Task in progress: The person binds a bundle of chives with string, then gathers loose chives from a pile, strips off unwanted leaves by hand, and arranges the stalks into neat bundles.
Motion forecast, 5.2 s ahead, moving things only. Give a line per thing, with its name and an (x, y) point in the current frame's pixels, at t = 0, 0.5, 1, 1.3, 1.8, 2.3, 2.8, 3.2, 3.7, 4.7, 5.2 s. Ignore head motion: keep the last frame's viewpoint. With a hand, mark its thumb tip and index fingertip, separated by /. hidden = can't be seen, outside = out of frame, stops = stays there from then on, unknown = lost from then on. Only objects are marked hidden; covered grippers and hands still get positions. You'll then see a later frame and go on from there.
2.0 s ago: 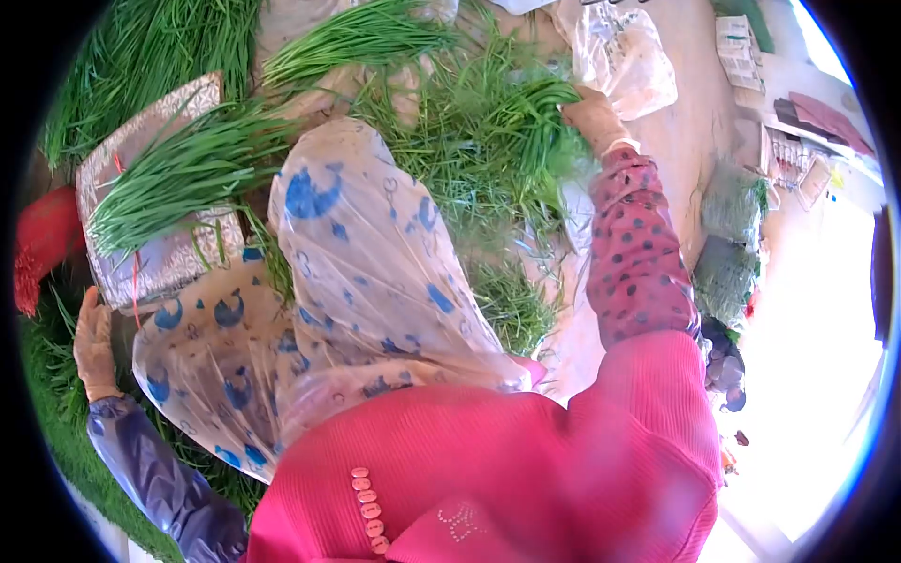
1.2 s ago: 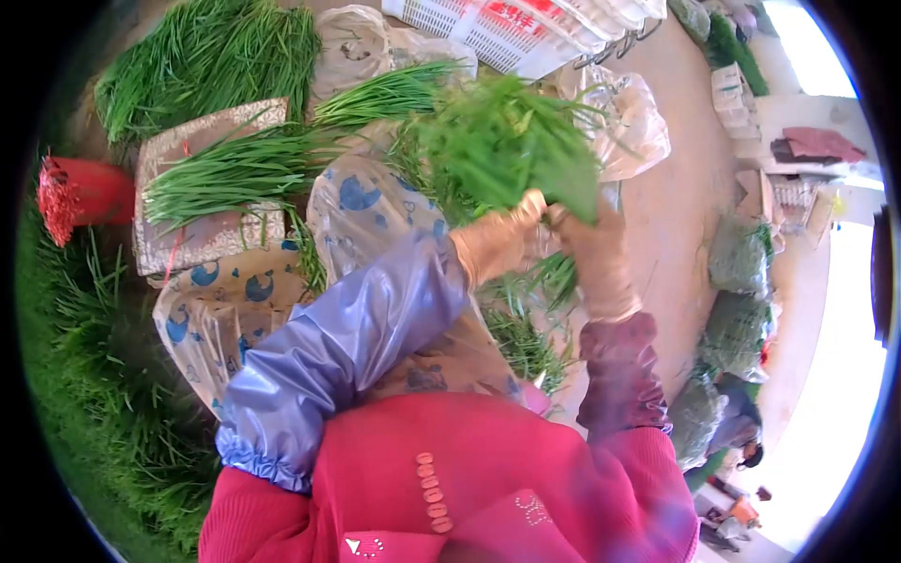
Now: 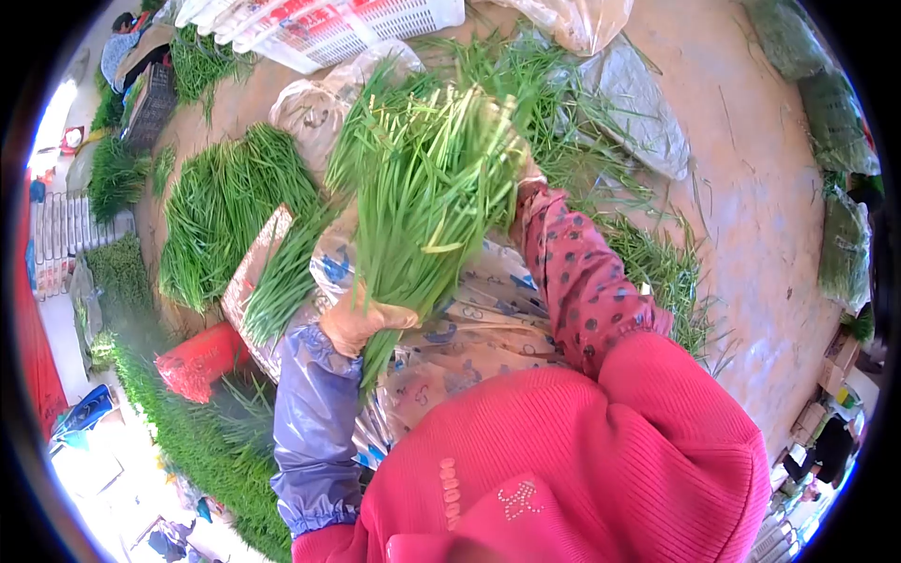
bunch of green chives: (420, 204) (410, 272) (392, 260) (372, 265) (345, 235) (366, 249) (380, 267) (390, 277) (374, 289) (350, 274) (340, 272)
left hand: (414, 321)/(412, 253) (372, 380)/(367, 314) (343, 349)/(350, 313) (327, 366)/(327, 346) (355, 347)/(337, 310) (357, 357)/(348, 334) (311, 349)/(301, 302) (290, 340)/(338, 295) (325, 350)/(302, 288) (321, 364)/(317, 314) (324, 382)/(316, 325)
right hand: (505, 119)/(487, 112) (571, 125)/(578, 123) (470, 170)/(472, 159) (549, 136)/(548, 146) (455, 190)/(453, 168) (545, 146)/(551, 126) (493, 104)/(490, 101) (433, 226)/(402, 181) (476, 261)/(448, 195) (463, 204)/(435, 134) (329, 26)/(332, 37)

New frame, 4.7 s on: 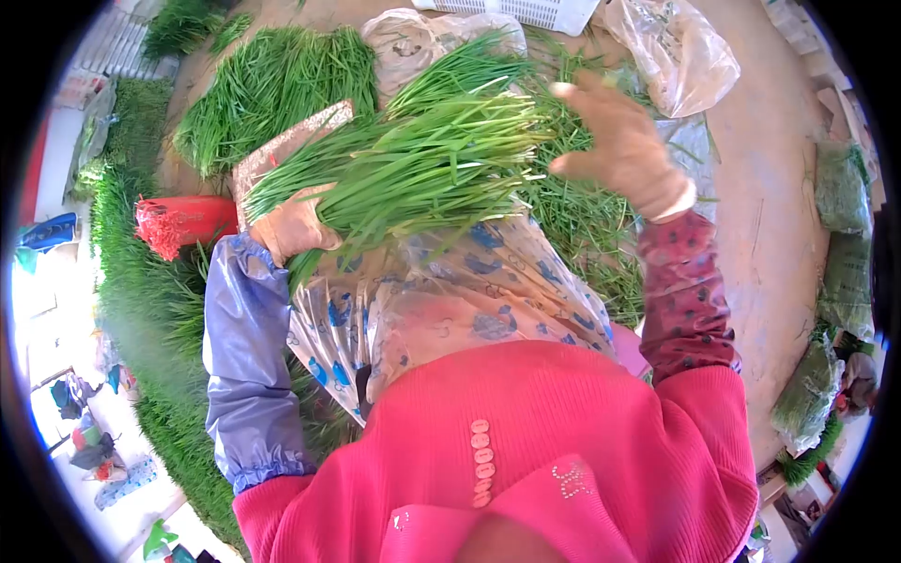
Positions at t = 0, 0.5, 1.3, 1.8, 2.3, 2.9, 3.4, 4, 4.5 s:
bunch of green chives: (415, 172) (416, 161) (394, 182) (408, 184) (408, 179) (406, 184) (396, 188) (417, 187) (419, 183)
left hand: (339, 246)/(359, 196) (341, 259)/(359, 202) (365, 278)/(366, 235) (356, 282)/(354, 236) (374, 278)/(383, 228) (375, 282)/(378, 228) (380, 282)/(391, 235) (389, 283)/(396, 238) (382, 283)/(383, 265)
right hand: (564, 155)/(570, 90) outside (438, 140)/(466, 105) (650, 62)/(645, 67) (516, 176)/(525, 129) (690, 94)/(690, 87) (467, 185)/(434, 148) (648, 96)/(646, 97) (555, 187)/(560, 173)

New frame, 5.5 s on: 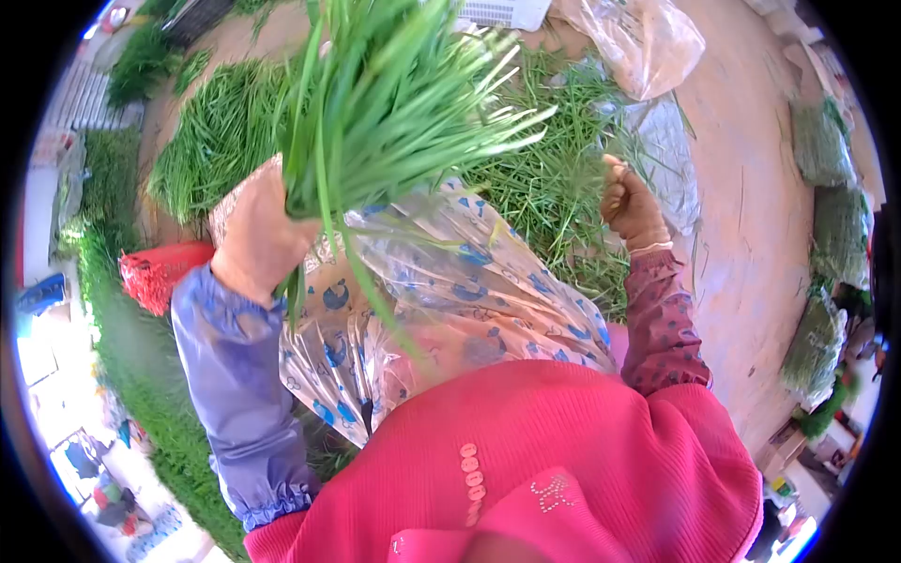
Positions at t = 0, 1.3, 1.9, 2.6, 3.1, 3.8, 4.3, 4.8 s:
bunch of green chives: (387, 106) (399, 241) (398, 275) (414, 236) (408, 235) (465, 71) (607, 27) (547, 49)
left hand: (333, 215)/(335, 165) (305, 296)/(364, 252) (315, 291)/(367, 252) (315, 304)/(355, 263) (310, 302)/(339, 249) (417, 35)/(413, 29) (510, 168)/(526, 115) (480, 169)/(478, 129)
right hand: (626, 161)/(619, 160) (515, 157)/(521, 157) (383, 229)/(346, 228) (666, 96)/(658, 93) (527, 218)/(516, 204) (515, 132)/(406, 145) (572, 77)/(527, 64) (534, 149)/(509, 121)

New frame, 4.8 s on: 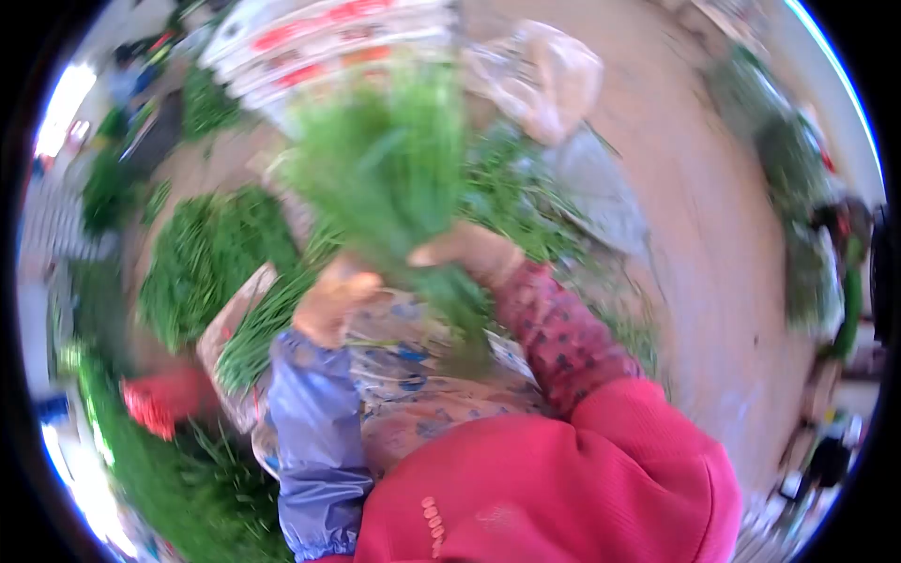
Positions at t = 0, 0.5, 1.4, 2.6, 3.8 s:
bunch of green chives: (387, 176) (307, 235) (593, 272) (598, 94) (538, 101)
left hand: (373, 287)/(377, 246) (360, 252)/(366, 231) (416, 275)/(405, 266) (426, 266)/(420, 261) (201, 324)/(205, 303)
right hand: (416, 254)/(395, 235) (376, 282)/(370, 229) (592, 241)/(580, 249) (570, 85)/(583, 77) (502, 315)/(504, 301)

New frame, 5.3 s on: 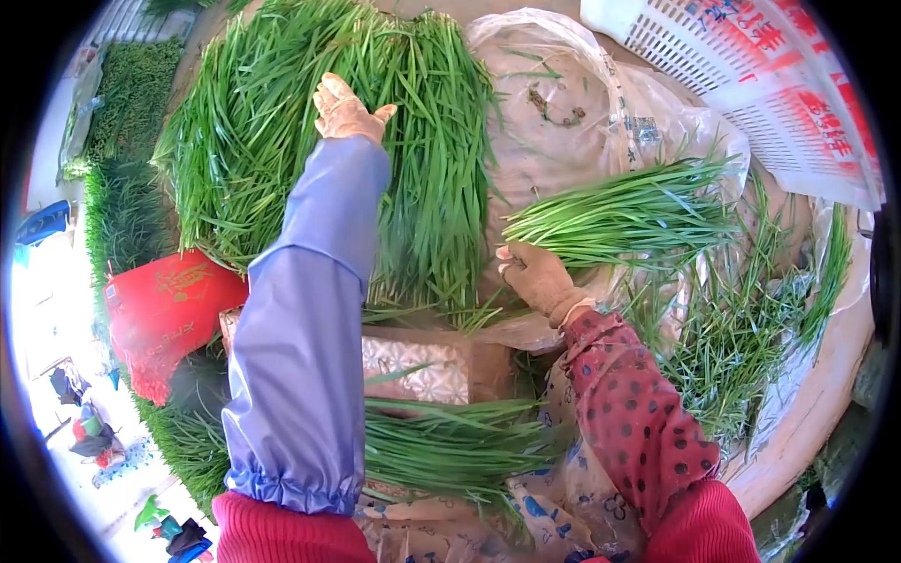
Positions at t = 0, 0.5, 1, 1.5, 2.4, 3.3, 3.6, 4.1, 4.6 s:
bunch of green chives: (352, 77) (357, 68) (463, 140) (479, 152) (473, 180) (475, 167) stops
left hand: (392, 108)/(324, 74) (363, 106)/(328, 86) (429, 187)/(439, 132) (458, 183)/(471, 64) (486, 110)/(496, 80) (451, 89)/(441, 61) (430, 89)/(422, 71) (462, 124)/(474, 105) (471, 97)/(426, 26)
right hand: (505, 264)/(507, 254) (495, 246)/(495, 234) (503, 153)/(558, 107) (499, 154)/(498, 125) (498, 168)/(497, 147) (503, 132)/(489, 136) (505, 140)/(492, 138) (505, 124)/(497, 117) (500, 134)/(497, 128)

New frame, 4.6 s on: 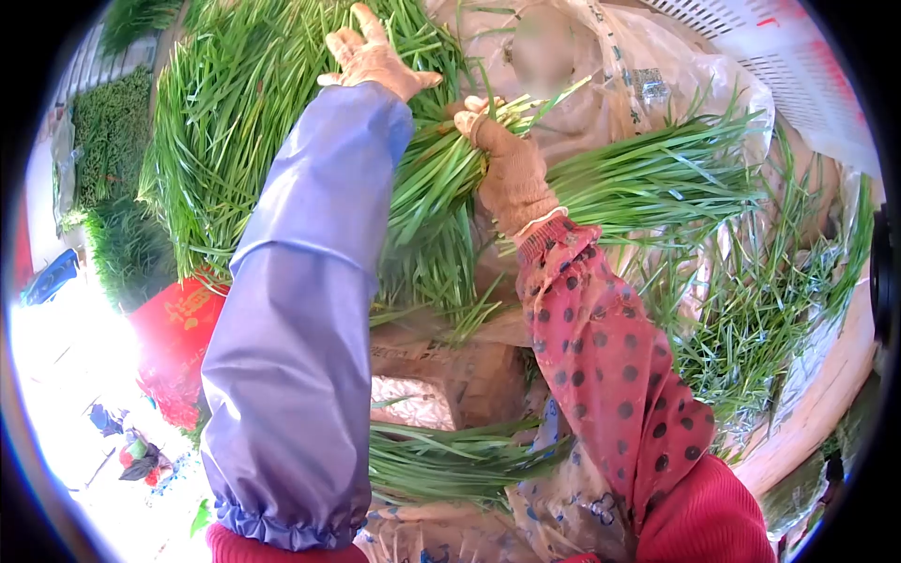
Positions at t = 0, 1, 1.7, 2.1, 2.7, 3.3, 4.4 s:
bunch of green chives: (443, 169) (484, 233) (808, 457) outside hidden hidden (813, 461)
left hand: (430, 73)/(359, 6) (396, 132)/(389, 85) (294, 401)/(286, 372) outside outside unknown
right hand: (462, 118)/(462, 109) (544, 132)/(522, 125) unknown

